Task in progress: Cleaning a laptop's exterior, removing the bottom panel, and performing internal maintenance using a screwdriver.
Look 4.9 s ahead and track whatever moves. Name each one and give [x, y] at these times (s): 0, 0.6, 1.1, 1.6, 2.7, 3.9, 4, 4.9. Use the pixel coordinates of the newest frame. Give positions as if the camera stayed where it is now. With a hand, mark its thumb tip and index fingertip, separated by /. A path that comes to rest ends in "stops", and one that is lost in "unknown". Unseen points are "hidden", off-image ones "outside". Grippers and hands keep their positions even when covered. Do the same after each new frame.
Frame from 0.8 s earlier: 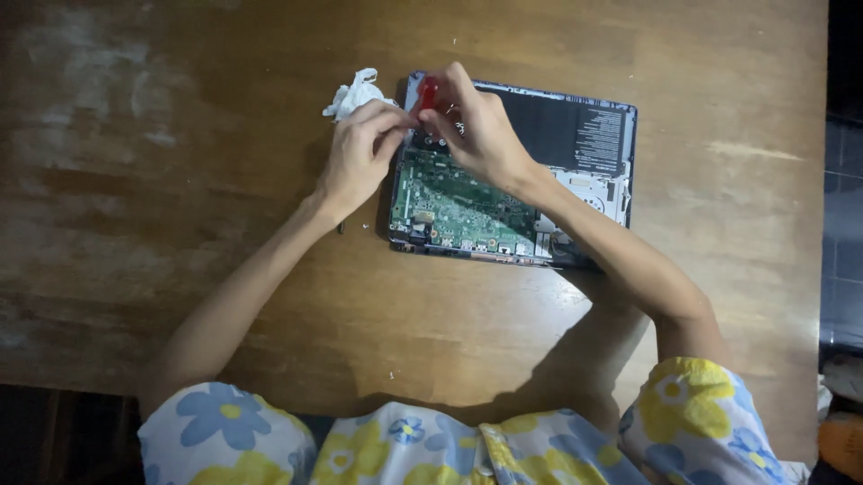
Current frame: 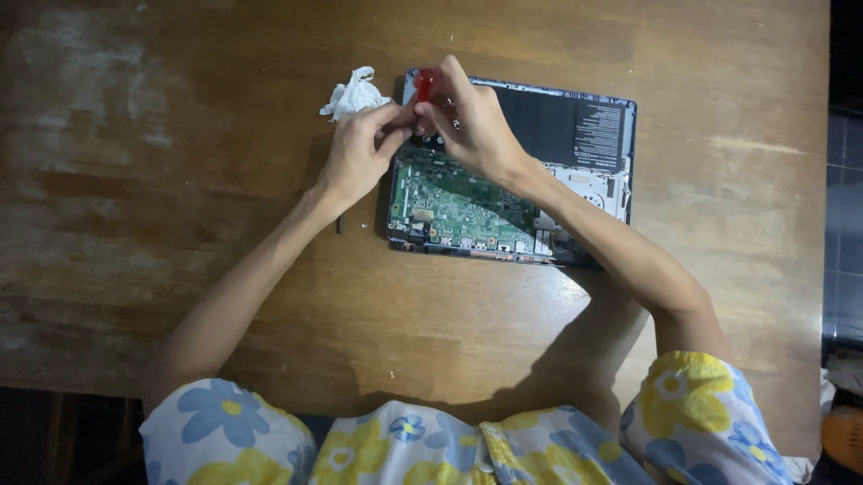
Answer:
red-handled screwdriver: [422, 93] [427, 98] [411, 100] [418, 110] [415, 115] [413, 93] [412, 106] [469, 73]
left hand: [409, 129]/[417, 122] [428, 117]/[421, 108] [415, 109]/[430, 107] [414, 112]/[419, 114] [433, 118]/[427, 117] [422, 116]/[414, 115] [416, 114]/[414, 114] [399, 104]/[418, 88]
right hand: [421, 105]/[422, 84] [418, 105]/[419, 89] [427, 92]/[423, 104] [424, 97]/[421, 110] [421, 110]/[434, 114] [401, 103]/[420, 96] [416, 96]/[422, 109] [462, 79]/[470, 68]

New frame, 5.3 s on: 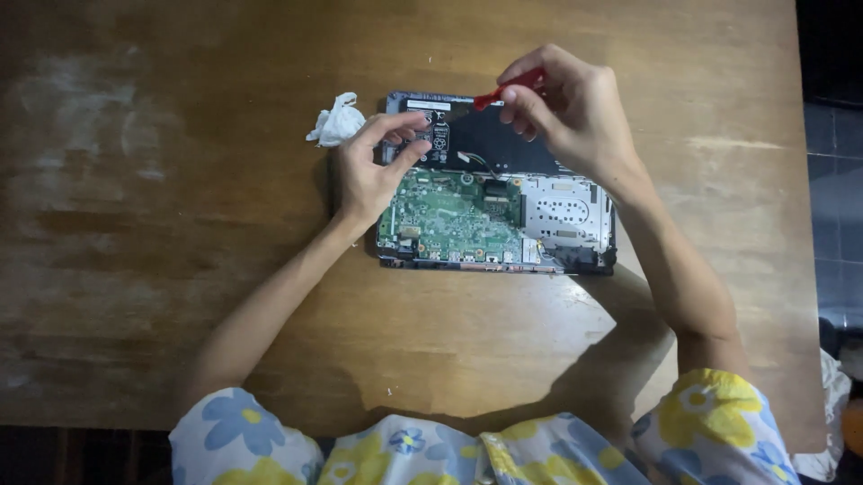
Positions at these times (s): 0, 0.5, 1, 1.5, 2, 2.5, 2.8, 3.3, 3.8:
red-handled screwdriver: [499, 93] [509, 103] [517, 114] [437, 140] [430, 139] [425, 142] [422, 143] [409, 139] [413, 140]
left hand: [428, 139]/[422, 119] [430, 121]/[429, 116] [434, 119]/[441, 110] [414, 166]/[422, 149] [410, 165]/[418, 150] [408, 164]/[421, 156] [408, 163]/[420, 155] [422, 159]/[407, 154] [426, 150]/[413, 149]
right hand: [503, 91]/[503, 83] [509, 102]/[511, 96] [508, 127]/[512, 108] [425, 152]/[428, 141] [419, 152]/[422, 142] [418, 153]/[418, 146] [416, 153]/[415, 144] [405, 152]/[425, 144] [414, 153]/[422, 147]

